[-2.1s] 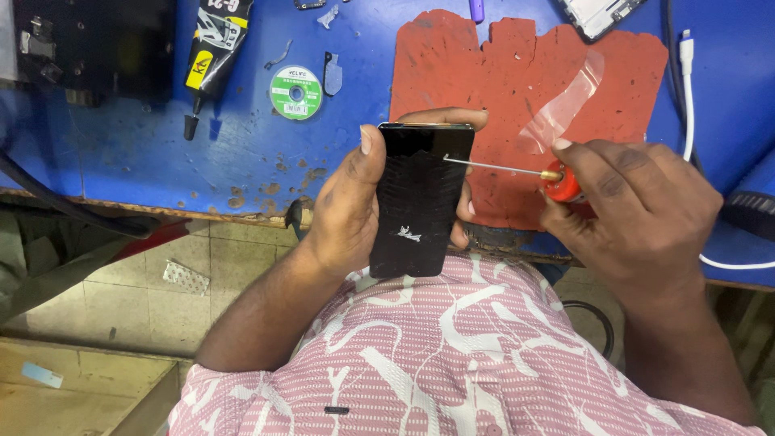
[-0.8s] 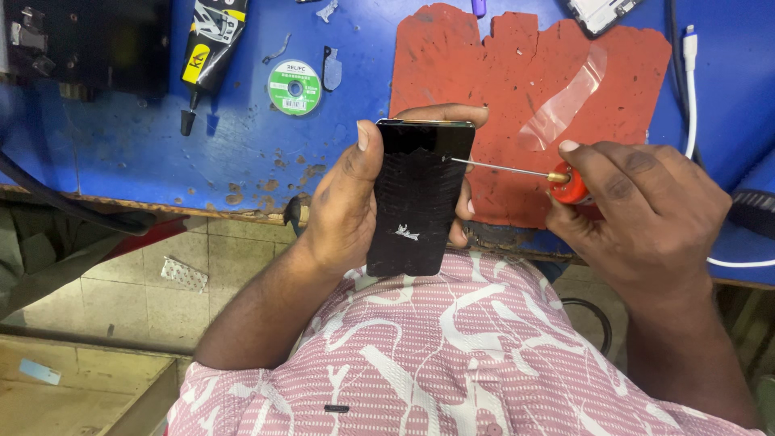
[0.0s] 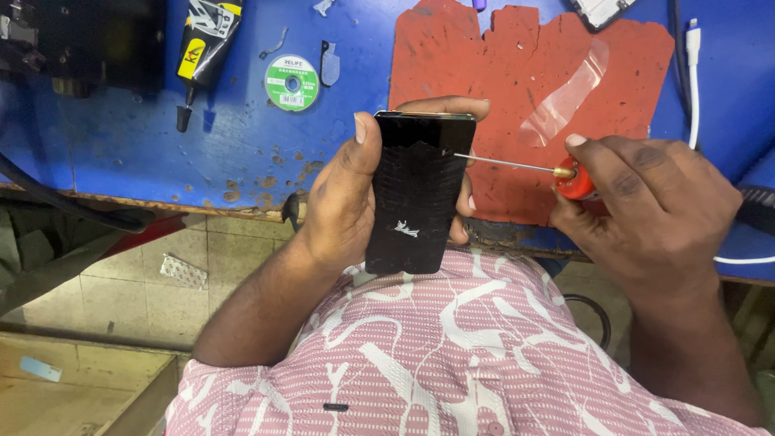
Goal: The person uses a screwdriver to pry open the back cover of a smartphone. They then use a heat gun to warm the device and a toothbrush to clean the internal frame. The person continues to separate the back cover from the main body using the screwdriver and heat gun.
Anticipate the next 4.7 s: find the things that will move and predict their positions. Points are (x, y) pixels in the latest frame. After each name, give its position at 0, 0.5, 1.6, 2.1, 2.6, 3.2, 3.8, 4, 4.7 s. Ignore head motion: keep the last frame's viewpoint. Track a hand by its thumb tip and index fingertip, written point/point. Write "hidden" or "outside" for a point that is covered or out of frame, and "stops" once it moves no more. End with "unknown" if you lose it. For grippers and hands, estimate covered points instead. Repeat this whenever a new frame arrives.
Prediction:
red electric screwdriver tool with thin metal shaft: (576, 179) (573, 182) (571, 189) (571, 191) (584, 183) (581, 175) (550, 175) (549, 177) (553, 173)
left hand: (347, 110)/(470, 116) (345, 111)/(473, 112) (347, 107)/(474, 113) (348, 111)/(472, 110) (345, 112)/(474, 109) (350, 88)/(475, 98) (363, 113)/(478, 103) (364, 109)/(476, 109) (369, 117)/(476, 117)
right hand: (559, 177)/(583, 147) (555, 175)/(579, 148) (547, 188)/(575, 155) (559, 184)/(573, 154) (552, 183)/(588, 151) (577, 172)/(591, 147) (544, 176)/(555, 143) (538, 174)/(549, 141) (545, 169)/(554, 138)

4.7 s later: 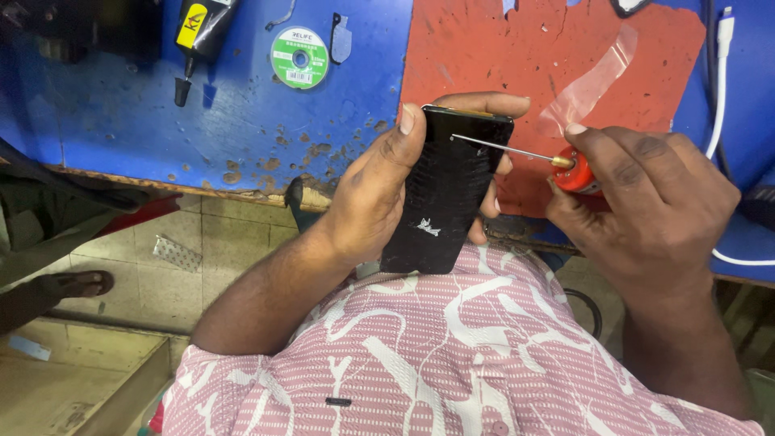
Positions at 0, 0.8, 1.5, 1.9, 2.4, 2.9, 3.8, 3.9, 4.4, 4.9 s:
black phone screen panel: (444, 190) (440, 190) (440, 189) (444, 187) (440, 184) (442, 187) (398, 123) (407, 112) (494, 103) (569, 98)
red electric screwdriver tool with thin metal shaft: (575, 171) (583, 179) (591, 179) (591, 181) (595, 183) (585, 181) (767, 115) outside (752, 135) (636, 218)
left hand: (398, 105)/(503, 110) (395, 103)/(503, 110) (390, 103)/(505, 102) (392, 98)/(504, 114) (385, 90)/(502, 104) (392, 95)/(505, 108) (422, 111)/(402, 30) (433, 109)/(413, 13) (493, 108)/(509, 23) (546, 159)/(580, 136)
right hand: (565, 167)/(580, 135) (567, 173)/(589, 145) (564, 177)/(599, 147) (569, 180)/(598, 147) (577, 177)/(599, 145) (571, 185)/(591, 148) (723, 121)/outside (728, 114)/outside (685, 135)/outside (584, 227)/(607, 175)

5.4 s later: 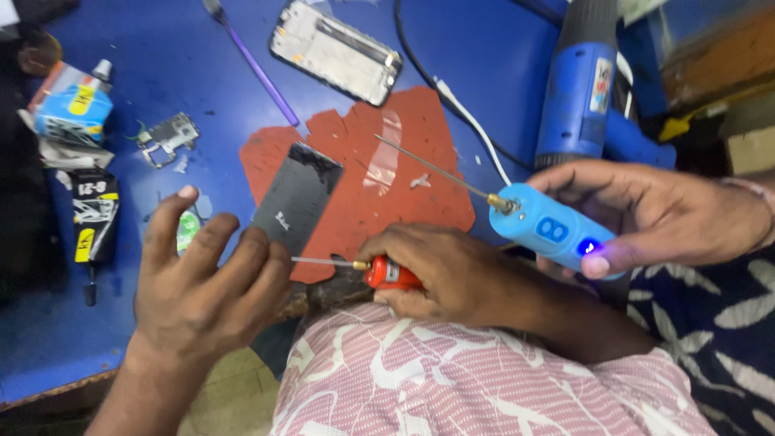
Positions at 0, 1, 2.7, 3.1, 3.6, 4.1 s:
black phone screen panel: (294, 203) (251, 223) (415, 197) (434, 162) (413, 132) (386, 176)
red electric screwdriver tool with thin metal shaft: (392, 274) (451, 91) (437, 131) stops
silver phone frame with black rim: (335, 55) (335, 55) hidden (268, 103) (336, 196) (301, 216)
left hand: (275, 250)/(269, 250) (271, 260)/(217, 219) unknown
right hand: (385, 302)/(367, 256) (446, 98)/(455, 52) (473, 225)/(418, 174) (491, 205)/(428, 154) (492, 180)/(422, 132) (456, 223)/(395, 158)

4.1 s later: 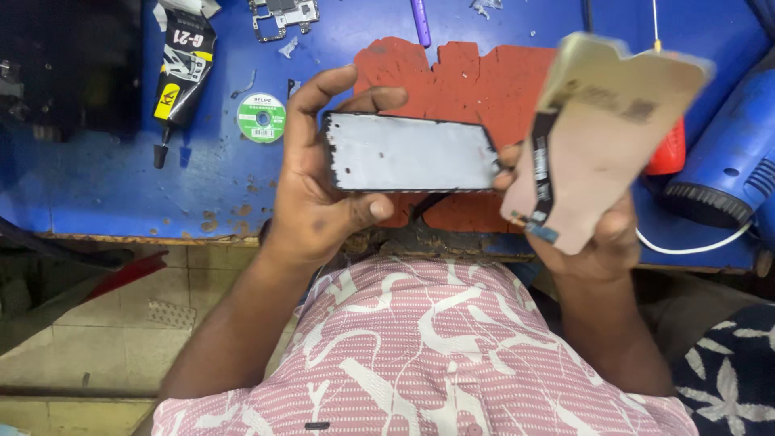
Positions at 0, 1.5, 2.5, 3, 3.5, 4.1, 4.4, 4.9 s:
black phone screen panel: (599, 143) hidden outside stops
silver phone frame with black rim: (412, 154) (266, 136) (312, 140) (337, 127) (342, 111) (384, 111) (375, 99) (392, 109)
purple toothbrush: (420, 22) (420, 22) (420, 22) hidden hidden (379, 40) (492, 92) (407, 57)
left hand: (393, 210)/(347, 79) (282, 187)/(214, 84) (297, 190)/(206, 66) (259, 176)/(226, 21) (230, 139)/outside (318, 162)/(324, 9) (290, 161)/(299, 20) (327, 162)/(329, 19)
right hand: (620, 225)/(557, 129) (678, 59)/(663, 54) outside outside outside (419, 67)/(432, 46) (501, 105)/(510, 99) (433, 86)/(447, 84)

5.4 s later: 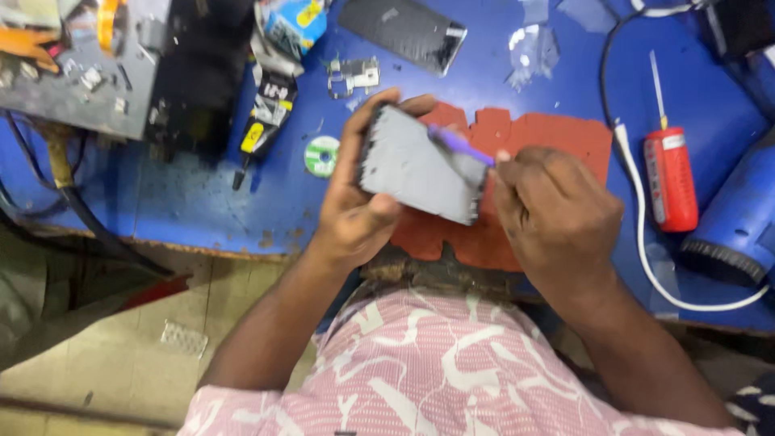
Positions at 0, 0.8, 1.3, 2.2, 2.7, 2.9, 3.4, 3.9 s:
red electric screwdriver tool with thin metal shaft: (671, 179) (671, 179) (671, 179) (671, 179) (660, 133) (693, 130) (576, 179) (552, 181)
silver phone frame with black rim: (421, 165) (372, 152) (369, 151) (407, 163) (380, 156) (375, 187) (371, 217) (366, 230)
purple toothbrush: (484, 159) (510, 176) (480, 231) (462, 224) (497, 178) stops
left hand: (387, 206)/(385, 97) (308, 209)/(311, 63) (326, 201)/(307, 76) (386, 228)/(350, 94) (294, 169)/(333, 50) (285, 145)/(390, 85) (373, 131)/(451, 168) (386, 150)/(430, 204)
right hand: (492, 166)/(500, 164) (527, 188)/(539, 187) (495, 226)/(511, 227) (485, 242)/(490, 226) (641, 149)/(702, 108) (667, 160)/(703, 136) (577, 193)/(571, 151) (552, 166)/(542, 155)

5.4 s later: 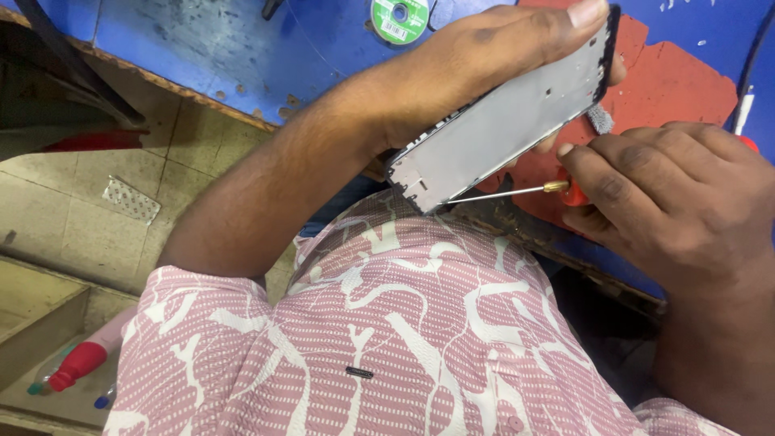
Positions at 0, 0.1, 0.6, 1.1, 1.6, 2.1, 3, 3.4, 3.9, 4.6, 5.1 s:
red electric screwdriver tool with thin metal shaft: (578, 189) (575, 194) (605, 192) (589, 194) (577, 198) (614, 218) (618, 222) (621, 216) (612, 227) (600, 239) (604, 243)
silver phone frame with black rim: (506, 117) (510, 113) (461, 49) (451, 46) (466, 39) outside (498, 48) (520, 59) (546, 86) outside outside
left hand: (598, 2)/(608, 83) (594, 2)/(614, 67) outside outside outside (265, 19)/outside (381, 191)/outside (420, 204)/outside (470, 203)/outside (550, 109)/(449, 39) (558, 85)/(472, 65)
right hand: (560, 178)/(573, 152) (553, 188)/(572, 154) (575, 200)/(601, 164) (540, 203)/(576, 162) (539, 209)/(568, 165) (544, 222)/(572, 172) (540, 228)/(574, 177) (537, 226)/(574, 170) (533, 232)/(571, 175) (528, 256)/(565, 191) (525, 252)/(551, 193)

